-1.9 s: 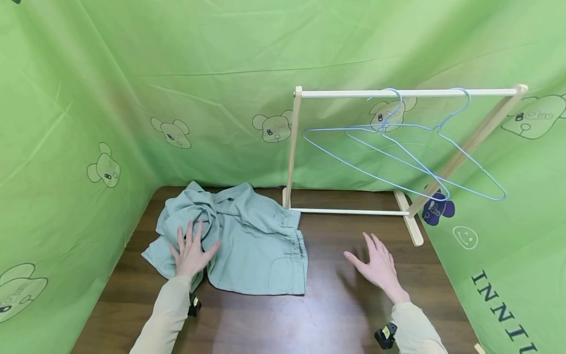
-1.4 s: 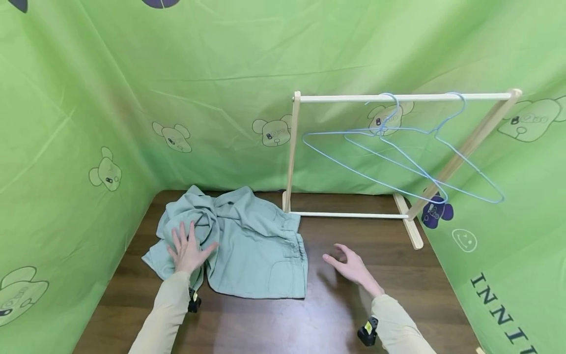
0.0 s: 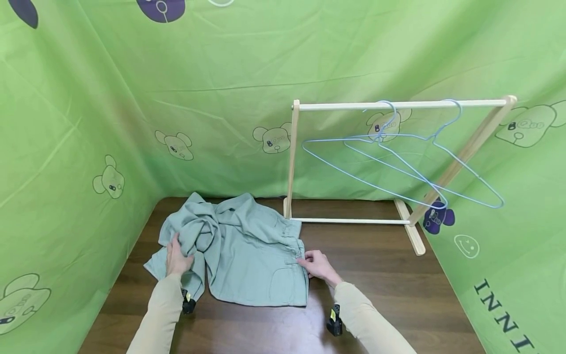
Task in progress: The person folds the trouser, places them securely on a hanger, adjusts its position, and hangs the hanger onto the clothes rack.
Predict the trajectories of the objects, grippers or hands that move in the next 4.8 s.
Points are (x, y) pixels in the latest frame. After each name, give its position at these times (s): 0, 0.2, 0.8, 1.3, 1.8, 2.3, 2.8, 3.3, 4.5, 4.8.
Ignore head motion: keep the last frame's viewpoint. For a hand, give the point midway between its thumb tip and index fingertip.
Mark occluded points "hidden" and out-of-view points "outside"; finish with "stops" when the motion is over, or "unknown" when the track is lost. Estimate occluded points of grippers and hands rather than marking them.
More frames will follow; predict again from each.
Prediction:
light green trousers: (237, 250) (237, 251) (250, 258) (264, 265) (265, 265) (269, 266) (280, 269) (281, 269) stops
left hand: (200, 243) (204, 247) (211, 259) (222, 261) (221, 248) (218, 254) (212, 254) (209, 244) (192, 238) (184, 224)
right hand: (314, 262) (315, 260) (346, 255) (381, 268) (370, 259) (378, 249) (413, 253) (400, 258) (403, 264) (417, 267)

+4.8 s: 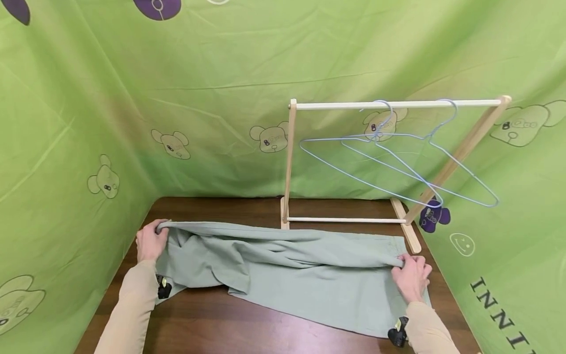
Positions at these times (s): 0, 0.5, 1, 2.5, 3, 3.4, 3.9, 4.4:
left hand: (181, 223) (174, 215) (170, 212) (183, 258) (193, 242) (186, 233) (177, 224) (193, 248)

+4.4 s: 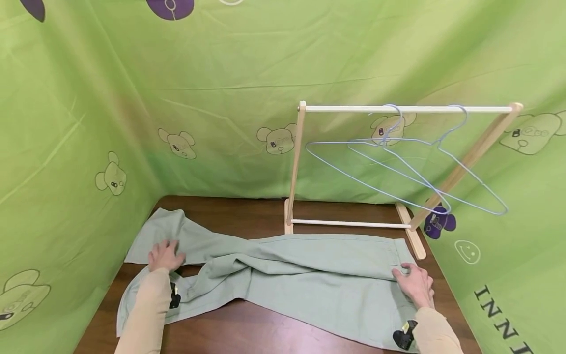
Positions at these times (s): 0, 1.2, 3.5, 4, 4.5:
left hand: (196, 248) (246, 246) (159, 277) (114, 262) (205, 253)
right hand: (414, 266) (426, 255) unknown

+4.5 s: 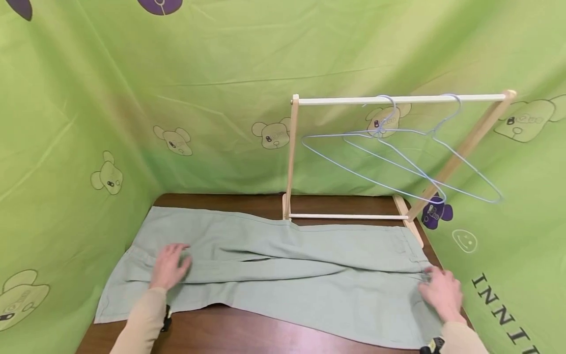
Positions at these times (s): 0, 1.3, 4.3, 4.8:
left hand: (204, 250) (272, 303) (205, 244) (268, 225)
right hand: (437, 276) (376, 303) (438, 264) (373, 236)

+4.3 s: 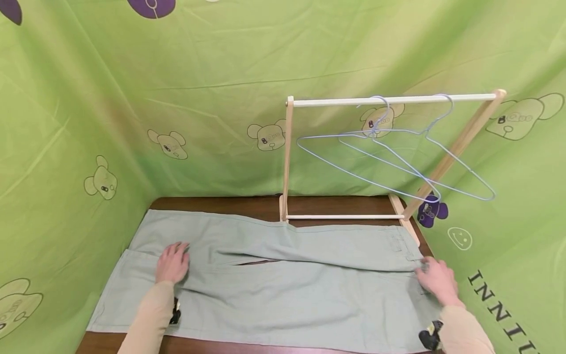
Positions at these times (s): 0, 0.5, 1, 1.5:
left hand: (202, 247) (265, 227) (266, 227) (260, 221)
right hand: (435, 263) (370, 236) (363, 232) (371, 226)

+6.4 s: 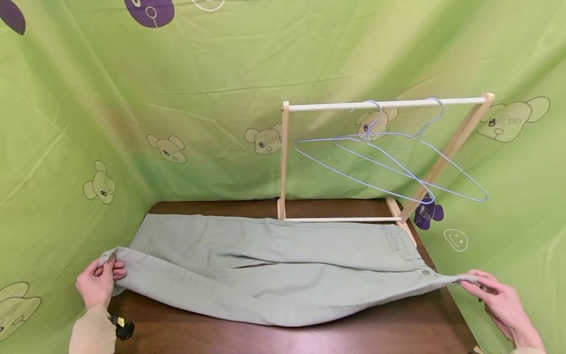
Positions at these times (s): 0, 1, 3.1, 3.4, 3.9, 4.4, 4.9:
light green trousers: (279, 271) (276, 250) (284, 287) (285, 287) (284, 287) stops
left hand: (128, 255) (127, 208) (208, 254) (208, 252) (193, 258) (198, 260) (235, 262)
right hand: (475, 280) (455, 221) (427, 264) (405, 261) (403, 261) (404, 264) (390, 264)

